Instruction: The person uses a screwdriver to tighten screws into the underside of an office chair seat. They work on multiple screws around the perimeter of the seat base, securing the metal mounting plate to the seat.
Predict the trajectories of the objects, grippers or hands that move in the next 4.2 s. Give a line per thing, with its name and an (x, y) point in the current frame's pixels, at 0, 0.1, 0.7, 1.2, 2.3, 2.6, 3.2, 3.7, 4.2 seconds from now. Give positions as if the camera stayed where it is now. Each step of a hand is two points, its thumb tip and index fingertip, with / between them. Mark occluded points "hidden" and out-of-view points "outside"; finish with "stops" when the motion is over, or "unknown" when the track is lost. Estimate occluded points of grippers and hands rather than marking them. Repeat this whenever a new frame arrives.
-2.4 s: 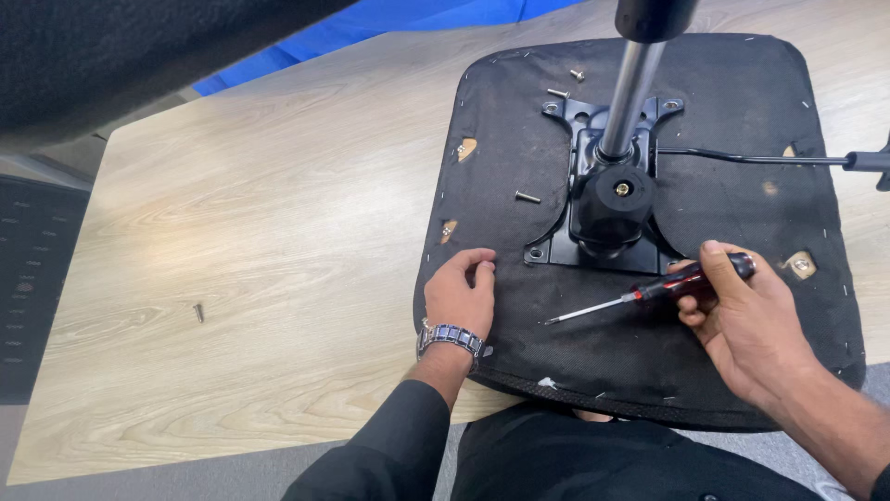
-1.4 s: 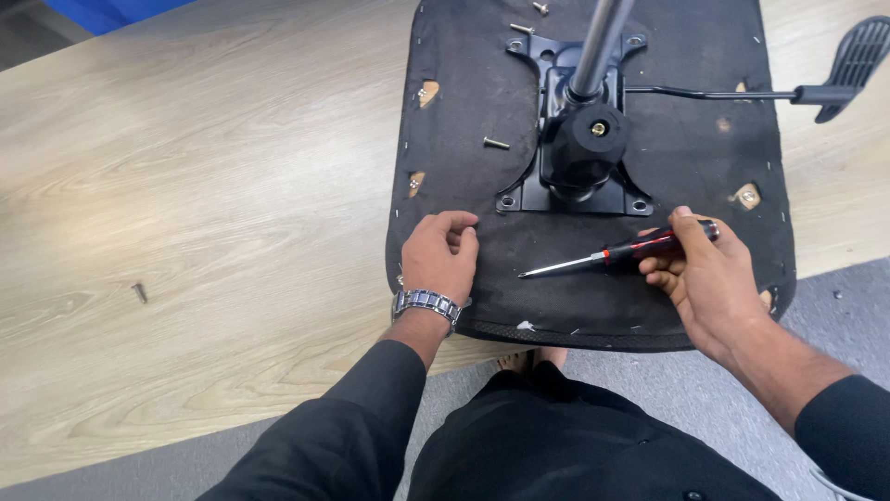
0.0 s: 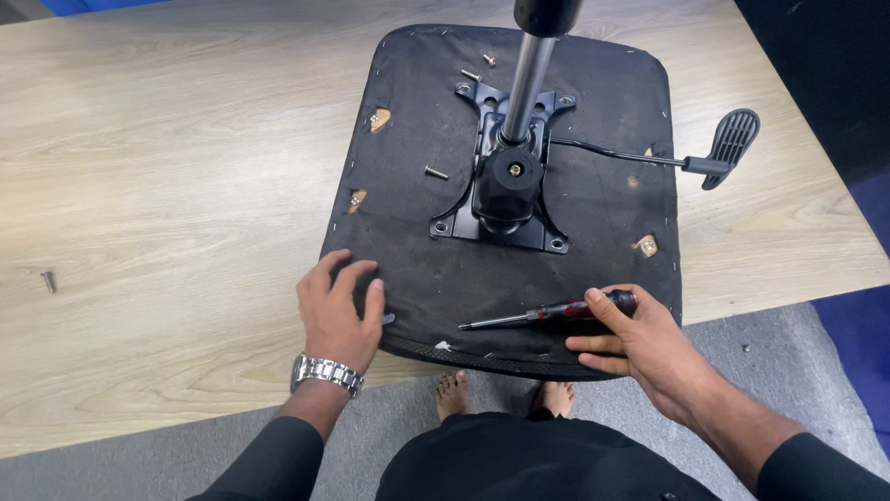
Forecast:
black office chair seat with metal mount: (509, 198) (510, 196) (534, 204) (560, 210) (584, 227) (581, 230) (591, 202) (583, 199) (563, 205)
red and black screwdriver: (559, 313) (563, 315) (630, 291) (642, 284) (631, 342) (634, 347) (704, 307) (723, 250) (701, 228)
left hand: (378, 287)/(370, 267) (374, 284)/(357, 257) (412, 298)/(362, 284) (521, 342)/(465, 336) (483, 251)/(450, 272) (482, 257)/(457, 272) (517, 286)/(483, 282) (546, 309)/(507, 316) (542, 304)/(495, 318)
right hand: (592, 287)/(592, 305) (595, 290)/(596, 310) (670, 279)/(668, 291) (677, 272)/(685, 271) (674, 328)/(675, 341) (679, 336)/(677, 342) (750, 286)/(736, 293) (768, 222)/(750, 234) (744, 206)/(736, 211)

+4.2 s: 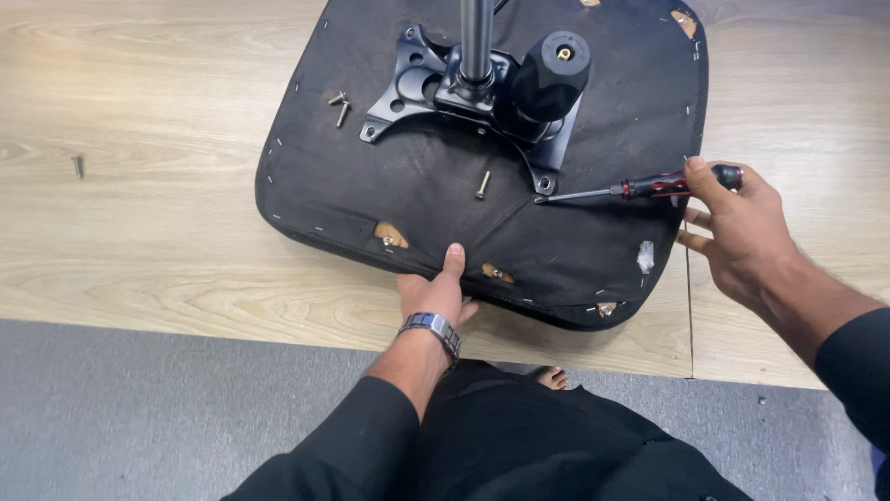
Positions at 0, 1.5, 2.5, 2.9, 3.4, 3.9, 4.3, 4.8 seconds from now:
black office chair seat with metal mount: (489, 136) (433, 126) stops
red and black screwdriver: (645, 188) (712, 275) (685, 272) (681, 281) (675, 283) (689, 270) (680, 278) (675, 263)
small silver screw: (605, 310) (594, 292) stops
left hand: (459, 245)/(419, 256) (582, 298)/(581, 284) (593, 300)/(589, 289) (593, 301)/(587, 293) (590, 298)/(588, 289) (587, 292)/(588, 281) (590, 294)/(590, 285) (595, 296)/(587, 287)
right hand: (691, 166)/(688, 174) (722, 282)/(748, 240) (674, 291)/(711, 239) (663, 302)/(683, 248) (649, 297)/(688, 243) (681, 277)/(722, 225) (654, 289)/(696, 246) (669, 276)/(696, 209)

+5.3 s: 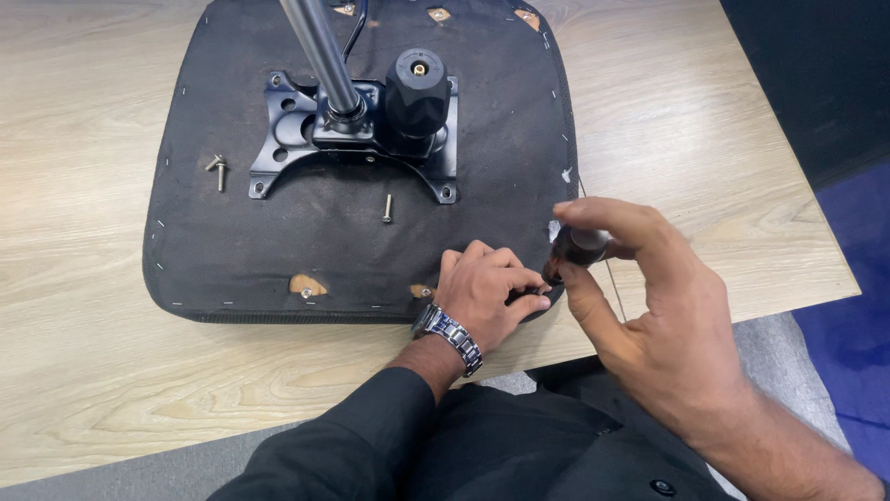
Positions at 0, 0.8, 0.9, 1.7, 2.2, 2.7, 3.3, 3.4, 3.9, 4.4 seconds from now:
red and black screwdriver: (570, 256) (583, 264) (576, 257) (586, 264) (582, 265) (582, 265) (586, 267) (577, 261) (583, 264) (585, 262)
right hand: (563, 277)/(574, 214) (557, 272)/(587, 227) (564, 275)/(596, 203) (555, 276)/(589, 230) (556, 276)/(586, 230) (553, 274)/(584, 230) (557, 280)/(585, 239) (571, 288)/(580, 230) (573, 289)/(592, 237) (585, 283)/(595, 238)

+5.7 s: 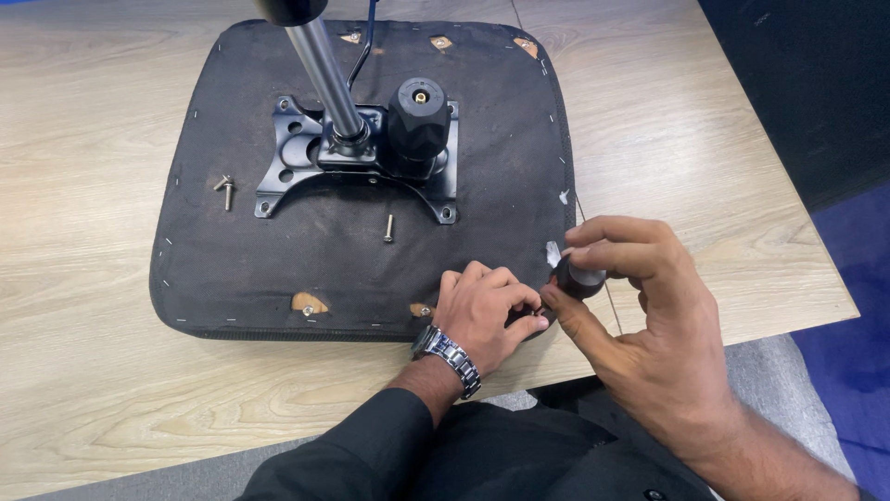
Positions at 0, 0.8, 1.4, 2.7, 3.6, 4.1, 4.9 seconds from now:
right hand: (547, 296)/(581, 253) (543, 296)/(578, 238) (554, 273)/(579, 235) (547, 293)/(573, 244) (565, 286)/(588, 231) (570, 289)/(598, 235) (562, 279)/(583, 236)

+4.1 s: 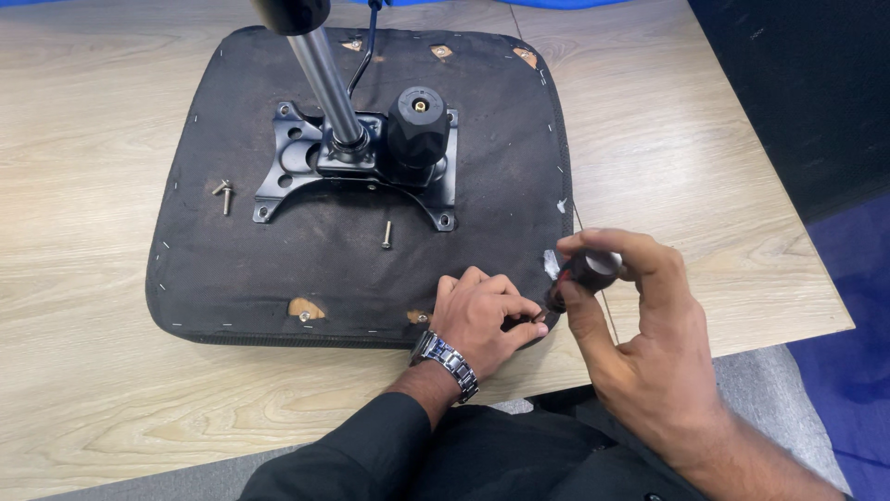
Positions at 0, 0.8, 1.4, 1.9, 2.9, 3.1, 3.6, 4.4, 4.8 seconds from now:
right hand: (566, 293)/(594, 240) (558, 284)/(579, 241) (558, 292)/(567, 249) (564, 287)/(568, 240) (548, 297)/(573, 249) (565, 297)/(592, 240) (561, 292)/(572, 243) (561, 294)/(581, 248) (557, 299)/(586, 243)

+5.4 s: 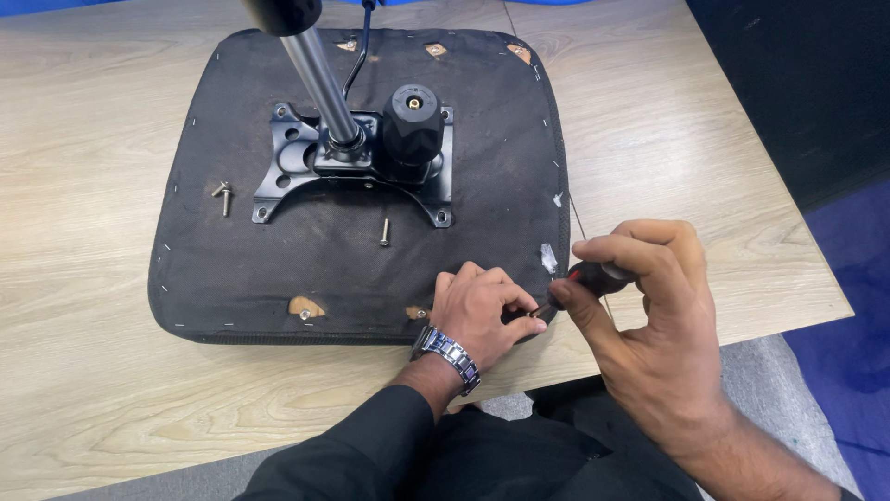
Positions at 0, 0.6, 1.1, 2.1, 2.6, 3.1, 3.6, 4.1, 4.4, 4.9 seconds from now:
red and black screwdriver: (584, 283) (583, 268) (586, 274) (596, 269) (572, 278) (584, 286) (588, 290) (592, 286) (589, 288) (598, 280)
left hand: (544, 327)/(529, 316) (541, 323)/(533, 312) (537, 323)/(535, 310) (541, 321)/(543, 306) (587, 303)/(590, 252) (597, 311)/(594, 254) (603, 316)/(591, 270) (619, 316)/(590, 272) (623, 322)/(583, 278) (622, 315)/(597, 259)
right hand: (557, 289)/(582, 242) (577, 275)/(586, 220) (577, 283)/(593, 226) (595, 281)/(618, 213) (577, 296)/(587, 228) (578, 306)/(599, 244) (584, 311)/(596, 249) (584, 303)/(594, 236) (566, 308)/(591, 239) (578, 295)/(594, 229)

